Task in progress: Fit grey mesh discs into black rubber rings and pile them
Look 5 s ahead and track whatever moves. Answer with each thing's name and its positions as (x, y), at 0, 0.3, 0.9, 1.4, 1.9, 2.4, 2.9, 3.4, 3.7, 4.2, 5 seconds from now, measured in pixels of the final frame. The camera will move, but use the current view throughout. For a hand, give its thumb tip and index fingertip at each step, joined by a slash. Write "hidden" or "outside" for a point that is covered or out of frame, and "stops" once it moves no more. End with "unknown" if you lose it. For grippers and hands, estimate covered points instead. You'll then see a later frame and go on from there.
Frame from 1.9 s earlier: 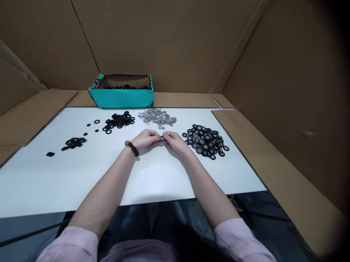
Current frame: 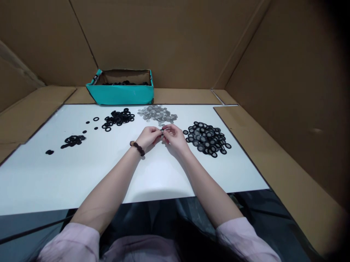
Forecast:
black rubber ring with grey mesh disc: (162, 132) (163, 131) (164, 135) (163, 134) (162, 137) (195, 129) hidden hidden hidden hidden hidden
black rubber ring: hidden hidden hidden hidden hidden hidden hidden (178, 123) (159, 131) (167, 126) (166, 126)
left hand: (163, 134)/(160, 136) (163, 132)/(161, 134) (165, 137)/(162, 138) (164, 137)/(160, 139) (166, 140)/(161, 141) (161, 127)/(160, 131) (116, 124)/(114, 120) (115, 122)/(113, 119) (120, 119)/(118, 115) (150, 121)/(150, 119) (148, 120)/(150, 119)
right hand: (162, 130)/(163, 129) (163, 128)/(165, 128) (164, 133)/(163, 131) (162, 134)/(162, 133) (162, 135)/(161, 136) (199, 131)/(196, 126) (222, 131)/(222, 131) (178, 123)/(177, 125) (158, 131)/(157, 133) (167, 125)/(167, 129) (167, 125)/(166, 128)

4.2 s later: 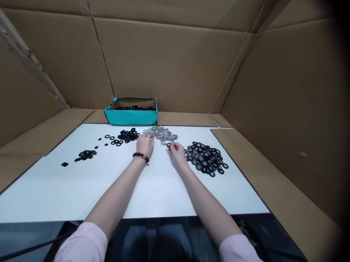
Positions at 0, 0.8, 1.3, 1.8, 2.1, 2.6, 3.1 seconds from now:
grey mesh disc: hidden hidden (163, 142) (165, 147) (166, 150) stops
left hand: (154, 140)/(154, 138) (152, 138)/(154, 138) (162, 144)/(163, 143) (165, 149)/(164, 149) (167, 149)/(164, 150) (166, 149)/(164, 151) (166, 151)/(166, 154)
right hand: (169, 144)/(168, 147) (169, 144)/(168, 147) (167, 144)/(166, 147) (165, 151)/(166, 153) (168, 150)/(168, 153) (170, 149)/(169, 151) (167, 153)/(169, 155)

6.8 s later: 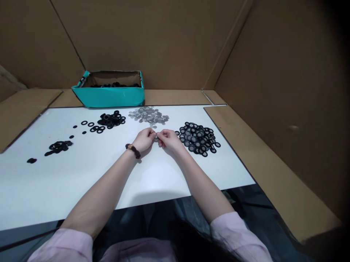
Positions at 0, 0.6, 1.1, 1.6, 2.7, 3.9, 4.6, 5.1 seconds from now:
right hand: (155, 131)/(159, 138) (157, 130)/(160, 139) (156, 128)/(161, 138) (156, 131)/(159, 137) (154, 133)/(160, 140) (157, 130)/(159, 133) (157, 132)/(155, 129) (157, 138)/(155, 136)

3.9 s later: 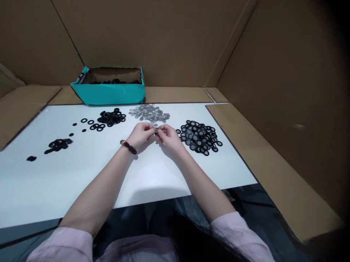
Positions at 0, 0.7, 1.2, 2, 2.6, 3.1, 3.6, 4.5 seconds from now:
black rubber ring: (156, 131) (158, 130) (157, 137) (155, 135) (155, 139) (157, 141) (156, 138) hidden
grey mesh disc: (156, 131) (158, 130) (157, 137) (155, 135) (155, 139) (157, 141) (156, 138) hidden
left hand: (156, 132)/(153, 135) (157, 132)/(155, 133) (159, 139)/(155, 141) (159, 138)/(155, 140) (156, 140)/(155, 142) (158, 142)/(157, 144) (157, 141)/(156, 143) (101, 125)/(100, 122)
right hand: (157, 128)/(160, 131) (158, 131)/(156, 127) (158, 136)/(155, 135) (156, 140)/(153, 135) (154, 138)/(151, 138) (155, 139)/(153, 139) (155, 141)/(153, 138) (200, 139)/(197, 138)

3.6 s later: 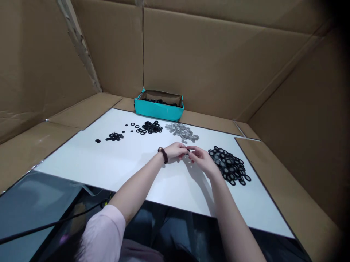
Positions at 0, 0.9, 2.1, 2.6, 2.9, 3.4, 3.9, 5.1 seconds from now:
left hand: (188, 155)/(187, 156) (145, 129)/(144, 126) (181, 132)/(178, 131) (184, 131)/(182, 131) (183, 131)/(182, 133) (183, 135)/(184, 135) (183, 145)/(184, 143) (185, 150)/(183, 152)
right hand: (189, 154)/(185, 151) (228, 166)/(225, 164) (191, 143)/(189, 145) (190, 142)/(189, 145) (191, 142)/(189, 145) (191, 143)/(192, 144) (185, 144)/(186, 146) (187, 148)/(186, 150)

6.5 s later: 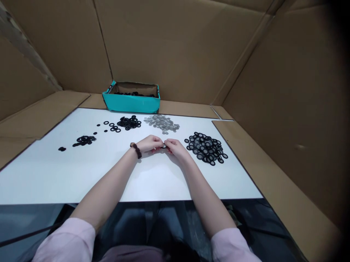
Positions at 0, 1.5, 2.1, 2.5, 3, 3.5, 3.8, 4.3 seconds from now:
left hand: (164, 146)/(160, 148) (164, 147)/(162, 149) (166, 143)/(163, 144) (165, 142)/(163, 144) (165, 143)/(165, 144) (166, 145)/(166, 146) (166, 144)/(166, 145) (169, 147)/(169, 148)
right hand: (162, 141)/(168, 148) (163, 144)/(165, 147) (163, 139)/(162, 139) (165, 139)/(166, 138) (164, 141)/(162, 138) (166, 142)/(162, 141) (166, 142)/(163, 140) (168, 143)/(164, 144)

